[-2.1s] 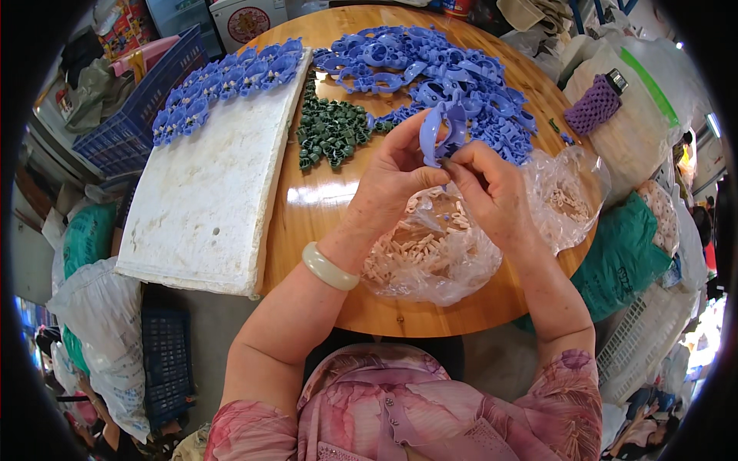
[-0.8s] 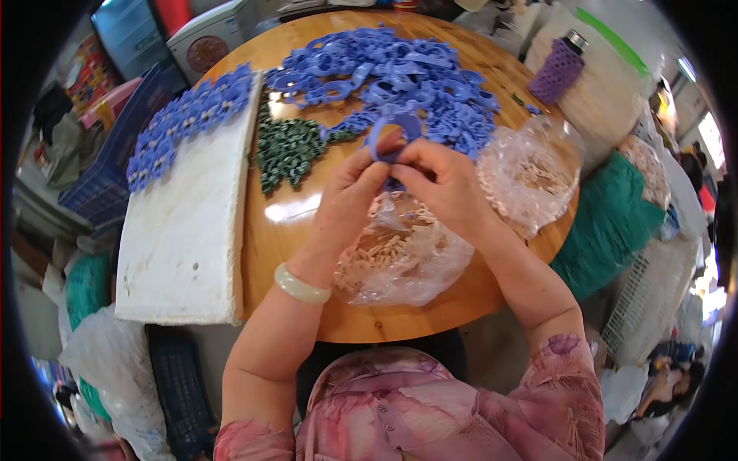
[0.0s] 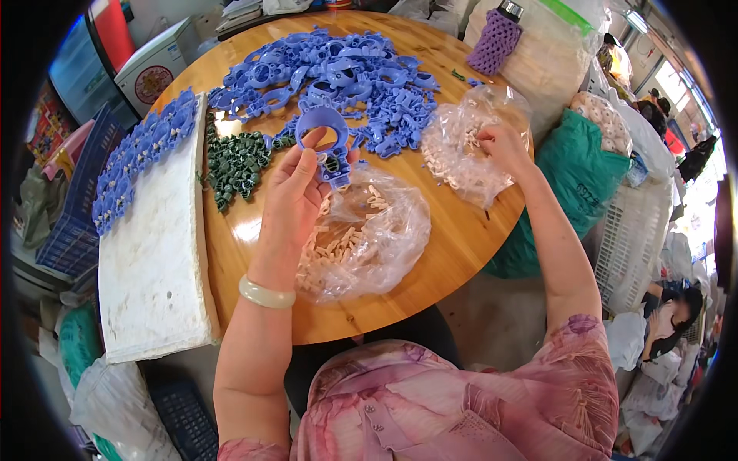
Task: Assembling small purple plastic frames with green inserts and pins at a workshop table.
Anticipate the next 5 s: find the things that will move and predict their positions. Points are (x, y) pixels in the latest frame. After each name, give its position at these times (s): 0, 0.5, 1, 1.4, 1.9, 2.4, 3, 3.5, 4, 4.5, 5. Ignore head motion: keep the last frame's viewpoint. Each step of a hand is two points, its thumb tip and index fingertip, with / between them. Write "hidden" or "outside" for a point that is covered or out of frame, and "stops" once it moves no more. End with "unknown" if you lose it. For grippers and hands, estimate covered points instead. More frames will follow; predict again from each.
purple plastic ring frame with green insert: (326, 145) (336, 142) (319, 143) (327, 142) (327, 136) (330, 137) (337, 146) (342, 146) (339, 133) (346, 138) (345, 157)
small pale pink pin: hidden (400, 138) (346, 148) (351, 140) (341, 142) (343, 150) hidden hidden hidden hidden hidden
left hand: (309, 146)/(326, 130) (319, 147)/(334, 128) (299, 145)/(317, 132) (309, 147)/(324, 131) (337, 165)/(313, 122) (341, 169)/(314, 122) (322, 156)/(328, 124) (308, 148)/(331, 134) (347, 181)/(353, 128) (356, 186)/(360, 136) (320, 158)/(331, 135)
right hand: (482, 141)/(482, 139) (418, 137)/(409, 127) (356, 153)/(346, 143) (365, 143)/(361, 135) (352, 145)/(355, 141) (356, 150)/(356, 147) (356, 116)/(354, 106) (366, 117)/(357, 120) (362, 119)/(358, 127) (362, 120)/(361, 137) (354, 133)/(359, 155)

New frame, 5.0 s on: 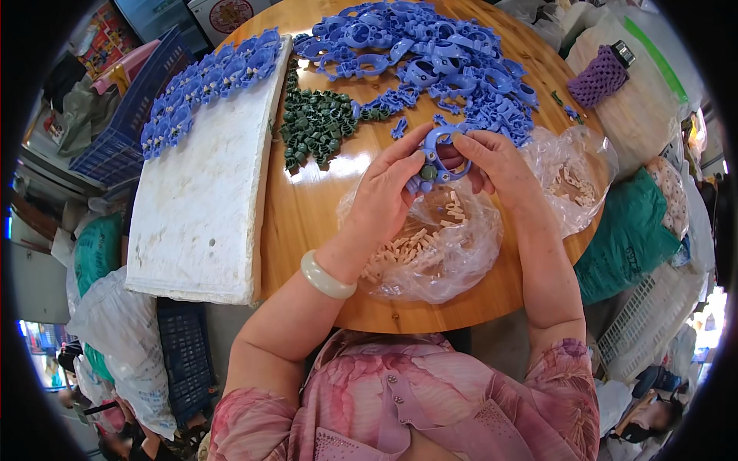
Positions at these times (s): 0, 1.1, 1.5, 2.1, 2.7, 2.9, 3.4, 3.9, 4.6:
purple plastic ring frame with green insert: (441, 158) (410, 136) (413, 140) (421, 143) (418, 139) (413, 137) (418, 137) stops
left hand: (417, 153)/(432, 130) (400, 141)/(407, 111) (403, 141)/(409, 112) (412, 147)/(420, 119) (406, 144)/(412, 113) (403, 142)/(410, 111) (406, 145)/(412, 113) (407, 145)/(410, 113) (411, 147)/(417, 117)
right hand: (457, 136)/(453, 157) (466, 155)/(465, 157) (462, 213)/(460, 203) (466, 197)/(464, 188) (485, 145)/(482, 136) (478, 154)/(475, 134) (473, 166)/(468, 163) (471, 150)/(476, 142) (471, 141)/(463, 132)

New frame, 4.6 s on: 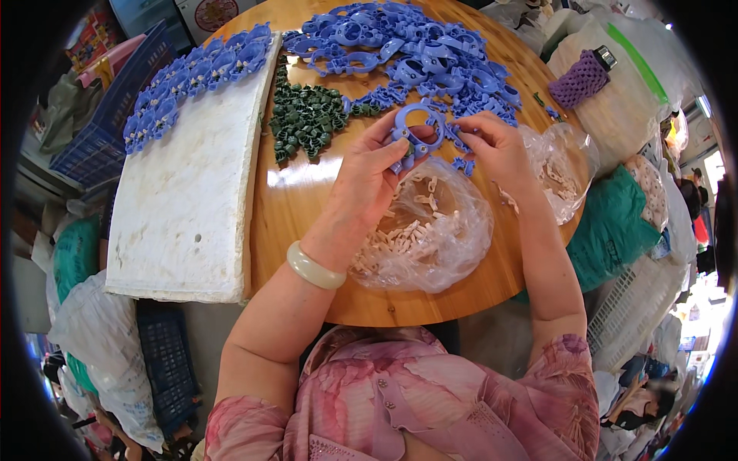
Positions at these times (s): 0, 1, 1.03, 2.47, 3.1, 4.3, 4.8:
purple plastic ring frame with green insert: (416, 134) (409, 132) (409, 132) (419, 134) (418, 136) (425, 147) (426, 152)
left hand: (407, 139)/(411, 111) (399, 134)/(403, 108) (399, 134)/(403, 108) (416, 142)/(418, 112) (417, 144)/(418, 115) (426, 152)/(431, 122) (426, 154)/(433, 126)
right hand: (461, 137)/(453, 128) (456, 152)/(457, 145) (457, 152)/(458, 146) (441, 135)/(430, 125) (437, 145)/(430, 137) (435, 126)/(429, 126) (427, 127)/(421, 122)

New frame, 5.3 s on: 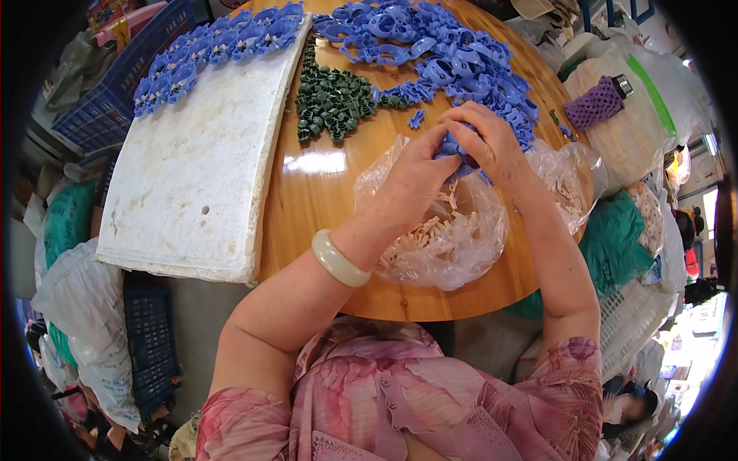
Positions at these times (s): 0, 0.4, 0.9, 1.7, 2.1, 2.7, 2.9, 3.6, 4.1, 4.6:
purple plastic ring frame with green insert: (458, 153) (452, 140) (449, 140) (452, 140) (451, 141) (452, 144) (453, 144) (452, 148) (452, 154) (450, 162)
small purple plastic clip piece: (451, 143) (450, 126) (446, 126) (450, 126) (447, 127) (448, 130) (449, 131) (448, 137) (449, 142) (449, 150)
small purple plastic clip piece: (485, 176) (485, 176) (489, 175) (468, 157) (468, 154) (470, 154) (469, 156) (465, 160) (464, 166) (462, 172)
left hand: (459, 161)/(470, 135) (452, 147)/(458, 120) (447, 147)/(457, 123) (447, 144)/(455, 121) (444, 142)/(453, 122) (444, 142)/(456, 126) (446, 146)/(455, 128) (445, 149)/(456, 134) (448, 153)/(462, 143) (446, 157)/(460, 148)
right hand: (453, 130)/(451, 124) (484, 117)/(477, 105) (490, 179)/(486, 168) (485, 162)/(470, 146) (473, 165)/(467, 145) (472, 164)/(467, 146) (472, 165)/(466, 146) (473, 168)/(463, 147) (479, 168)/(467, 153) (483, 175)/(468, 158)

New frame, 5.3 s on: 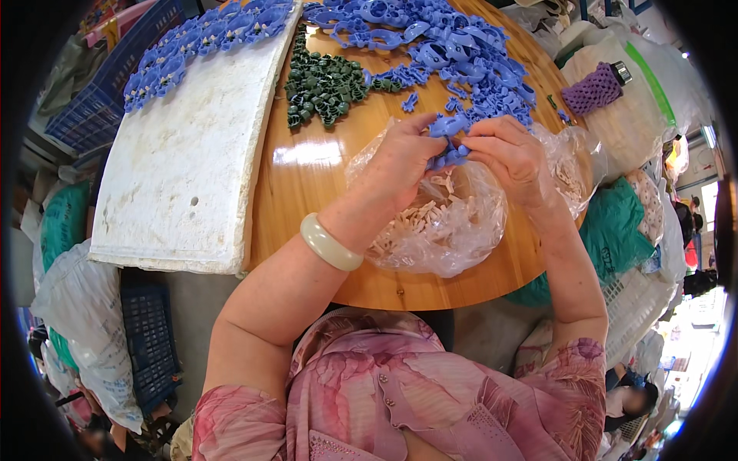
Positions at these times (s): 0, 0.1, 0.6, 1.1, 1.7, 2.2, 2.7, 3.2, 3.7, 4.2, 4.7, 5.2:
purple plastic ring frame with green insert: (447, 138) (447, 139) (447, 139) (459, 124) (462, 139) (469, 133) (478, 135) (479, 136) (480, 142) (474, 141) (438, 106) (443, 110)
small purple plastic clip piece: (445, 127) (445, 127) (445, 127) (453, 114) hidden hidden hidden (482, 134) (478, 127) (471, 127) (430, 90) (435, 93)
small purple plastic clip piece: (458, 152) (458, 152) (457, 154) (465, 145) (459, 162) (454, 175) (454, 175) (454, 175) (454, 175) (454, 175) (454, 175) (469, 157)
left hand: (448, 137)/(440, 118) (448, 137)/(437, 117) (445, 138)/(435, 115) (446, 138)/(445, 94) (424, 150)/(458, 104) (436, 146)/(463, 104) (439, 138)/(470, 104) (451, 147)/(477, 124) (470, 153)/(482, 136) (462, 149)/(478, 137) (430, 112)/(445, 102) (433, 116)/(447, 104)
right hand: (475, 157)/(472, 142) (474, 158)/(472, 143) (475, 160)/(473, 146) (497, 126)/(497, 105) (485, 159)/(493, 136) (486, 158)/(493, 143) (497, 154)/(506, 123) (499, 155)/(503, 121) (505, 143)/(491, 111) (497, 133)/(485, 110) (464, 161)/(462, 154) (474, 161)/(467, 150)

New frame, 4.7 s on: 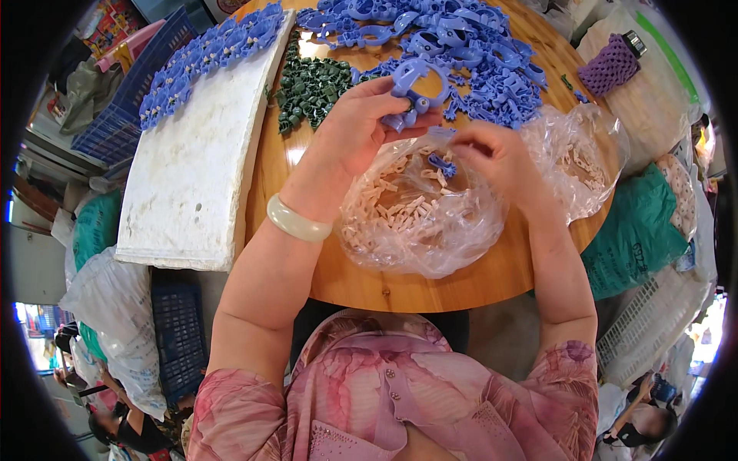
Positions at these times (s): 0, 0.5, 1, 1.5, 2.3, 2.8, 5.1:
purple plastic ring frame with green insert: (416, 93) (423, 97) (436, 107) (438, 121) (439, 129) stops
small purple plastic clip piece: (405, 78) (411, 81) (427, 95) (431, 110) (437, 114) stops
small purple plastic clip piece: (443, 166) (457, 145) (458, 125) (451, 132) (450, 140) stops
left hand: (406, 101)/(425, 88) (410, 105)/(429, 91) (425, 117)/(440, 99) (430, 128)/(446, 114) (431, 130)/(439, 118) (427, 126)/(437, 144) (434, 131)/(438, 110)
right hand: (458, 150)/(456, 144) (465, 149)/(458, 137) (466, 136)/(457, 111) (465, 142)/(453, 115) (468, 149)/(461, 128) stops

